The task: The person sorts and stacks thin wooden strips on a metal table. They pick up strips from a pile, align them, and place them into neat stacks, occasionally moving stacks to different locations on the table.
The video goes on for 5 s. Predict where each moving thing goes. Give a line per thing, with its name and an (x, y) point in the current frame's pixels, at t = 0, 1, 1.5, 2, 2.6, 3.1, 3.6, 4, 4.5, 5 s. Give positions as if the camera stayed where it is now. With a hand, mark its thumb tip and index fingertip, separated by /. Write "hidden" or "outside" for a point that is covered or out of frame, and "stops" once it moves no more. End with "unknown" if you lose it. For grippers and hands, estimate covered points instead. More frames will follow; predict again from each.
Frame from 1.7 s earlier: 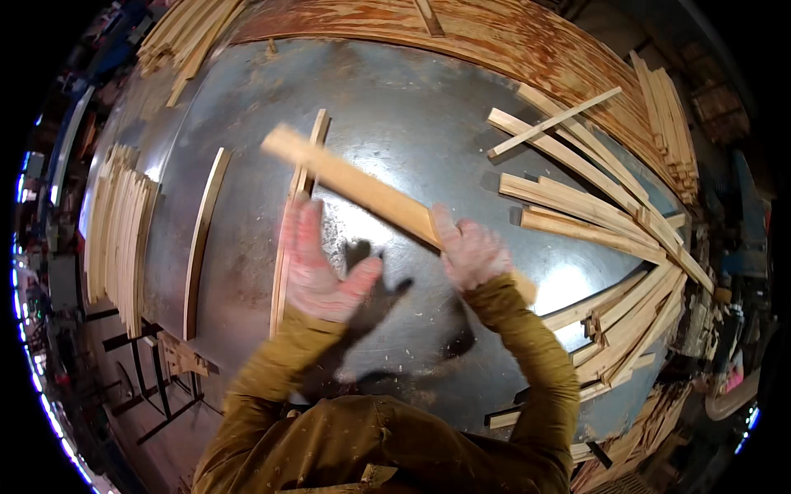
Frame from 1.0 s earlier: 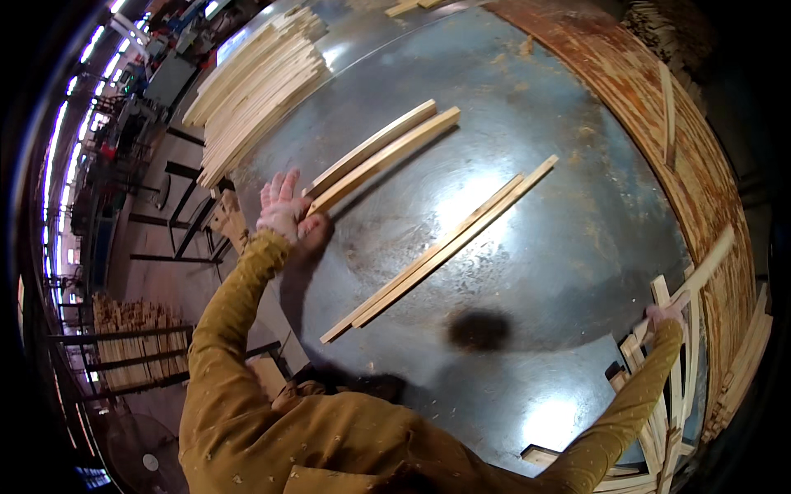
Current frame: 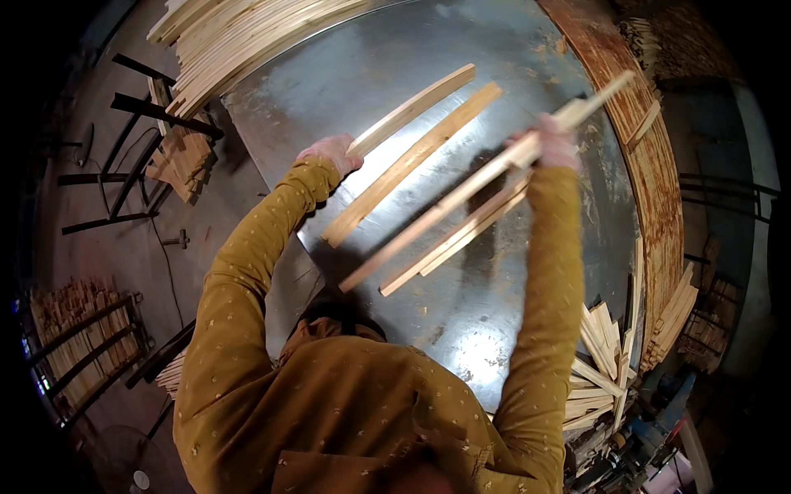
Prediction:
wide wooden strip: (408, 161) (383, 117) (360, 135) (360, 135) hidden hidden hidden hidden hidden hidden
pale wooden strip: (383, 127) (377, 111) (354, 129) (354, 129) hidden hidden hidden hidden hidden hidden
pair of thin wooden strips: (467, 232) (466, 219) (466, 213) (479, 203) (371, 128) (376, 116) hidden hidden hidden hidden
bunch of wooden strips: (501, 164) (520, 192) (517, 224) (531, 248) (488, 179) (402, 135) (391, 155) hidden hidden hidden
pale wooden strip: hidden hidden hidden hidden (522, 222) (522, 222) (468, 234) (447, 188) (477, 267) (473, 250)
wooden strip with dark streak: hidden hidden hidden (548, 268) (548, 268) (548, 268) (548, 268) (558, 241) (477, 270) (500, 265)
pale wooden strip: hidden hidden hidden hidden hidden hidden (618, 336) (618, 336) (618, 336) (594, 309)
left hand: (359, 160)/(350, 149) (333, 184)/(320, 140) (402, 279)/(419, 234) (429, 269)/(430, 230) (361, 221)/(333, 159) (316, 203)/(297, 148) (450, 282)/(453, 266) (411, 254)/(406, 236) (467, 285)/(469, 283) (475, 289)/(467, 271)
right hand: (547, 122)/(554, 125) (482, 202)/(498, 200) (452, 243)/(474, 243) (469, 260)/(468, 257) (479, 256)/(489, 228) (380, 147)/(400, 135) (485, 252)/(500, 243) (553, 254)/(553, 251) (494, 283)/(486, 273) (575, 304)/(595, 294)

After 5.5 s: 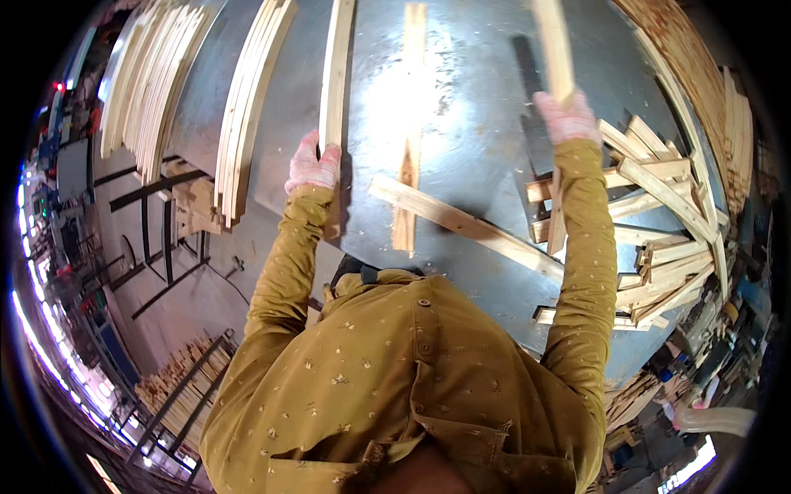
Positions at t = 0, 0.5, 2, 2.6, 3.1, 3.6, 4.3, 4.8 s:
pale wooden strip: (332, 105) (352, 117) (345, 115) (338, 126) (339, 106) stops
wooden strip with dark streak: (410, 130) (410, 130) (410, 130) (502, 68) (290, 105) (257, 94) hidden hidden
pale wooden strip: (560, 80) (327, 108) (351, 102) (339, 125) (348, 107) stops
pale wooden strip: hidden hidden (585, 151) (585, 151) (585, 151) (547, 130) (438, 108) (428, 107)
pale wooden strip: hidden hidden hidden hidden hidden hidden (537, 116) (439, 110)
left hand: (334, 148)/(319, 133) (360, 155)/(337, 112) (338, 172)/(323, 132) (330, 141)/(302, 114) (274, 156)/(260, 146) (281, 132)/(250, 100) (406, 174)/(401, 154) (416, 191)/(409, 169)
right hand: (537, 91)/(563, 84) (381, 47)/(406, 41) (348, 100)/(381, 106) (478, 128)/(492, 102) (506, 91)/(550, 58) (523, 162)/(527, 151) (484, 151)/(518, 141) (612, 165)/(639, 172)

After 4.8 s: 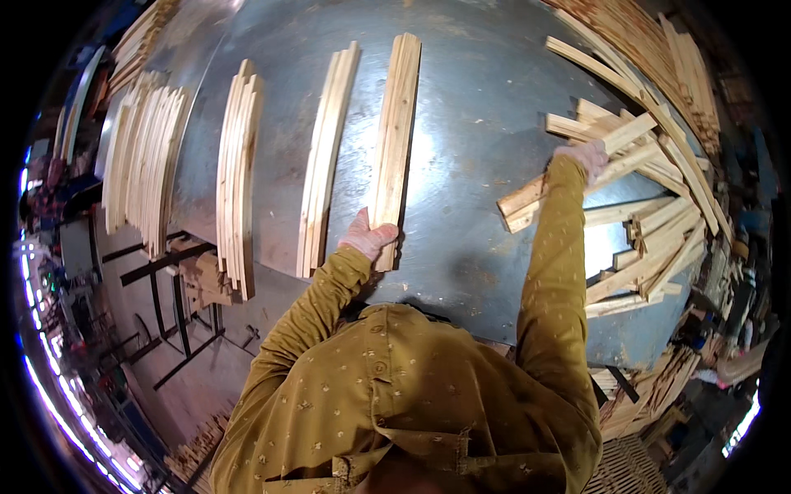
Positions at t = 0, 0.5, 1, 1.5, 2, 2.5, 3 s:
pale wooden strip: (316, 161) (316, 161) (318, 156) (306, 151) (299, 150) (318, 148) (318, 148)
pale wooden strip: (324, 161) (324, 161) (330, 154) (316, 152) (309, 149) (328, 149) (328, 149)
pale wooden strip: (388, 151) (352, 149) (343, 152) (325, 152) (318, 150) (336, 151) (336, 151)
pale wooden strip: (400, 151) (364, 148) (355, 153) (336, 155) (330, 151) (345, 153) (345, 153)
reddish wooden strip: (562, 170) (562, 170) (596, 160) (437, 114) outside outside hidden
tan wooden strip: hidden hidden hidden (625, 83) (565, 53) (553, 127) (481, 146)
knotty wooden strip: (591, 183) (591, 183) (591, 183) (591, 183) (591, 183) (591, 183) (491, 197)
left hand: (395, 228)/(386, 211) (364, 228)/(341, 218) (360, 237)/(312, 201) (321, 252)/(292, 212) (323, 248)/(293, 209) (483, 168)/(468, 134) (452, 175)/(444, 158)
right hand: (570, 151)/(598, 147) (366, 227)/(377, 196) (524, 181)/(565, 178) (438, 223)/(455, 186) (573, 81)/(577, 53) (562, 145)/(595, 127) (464, 172)/(476, 146)

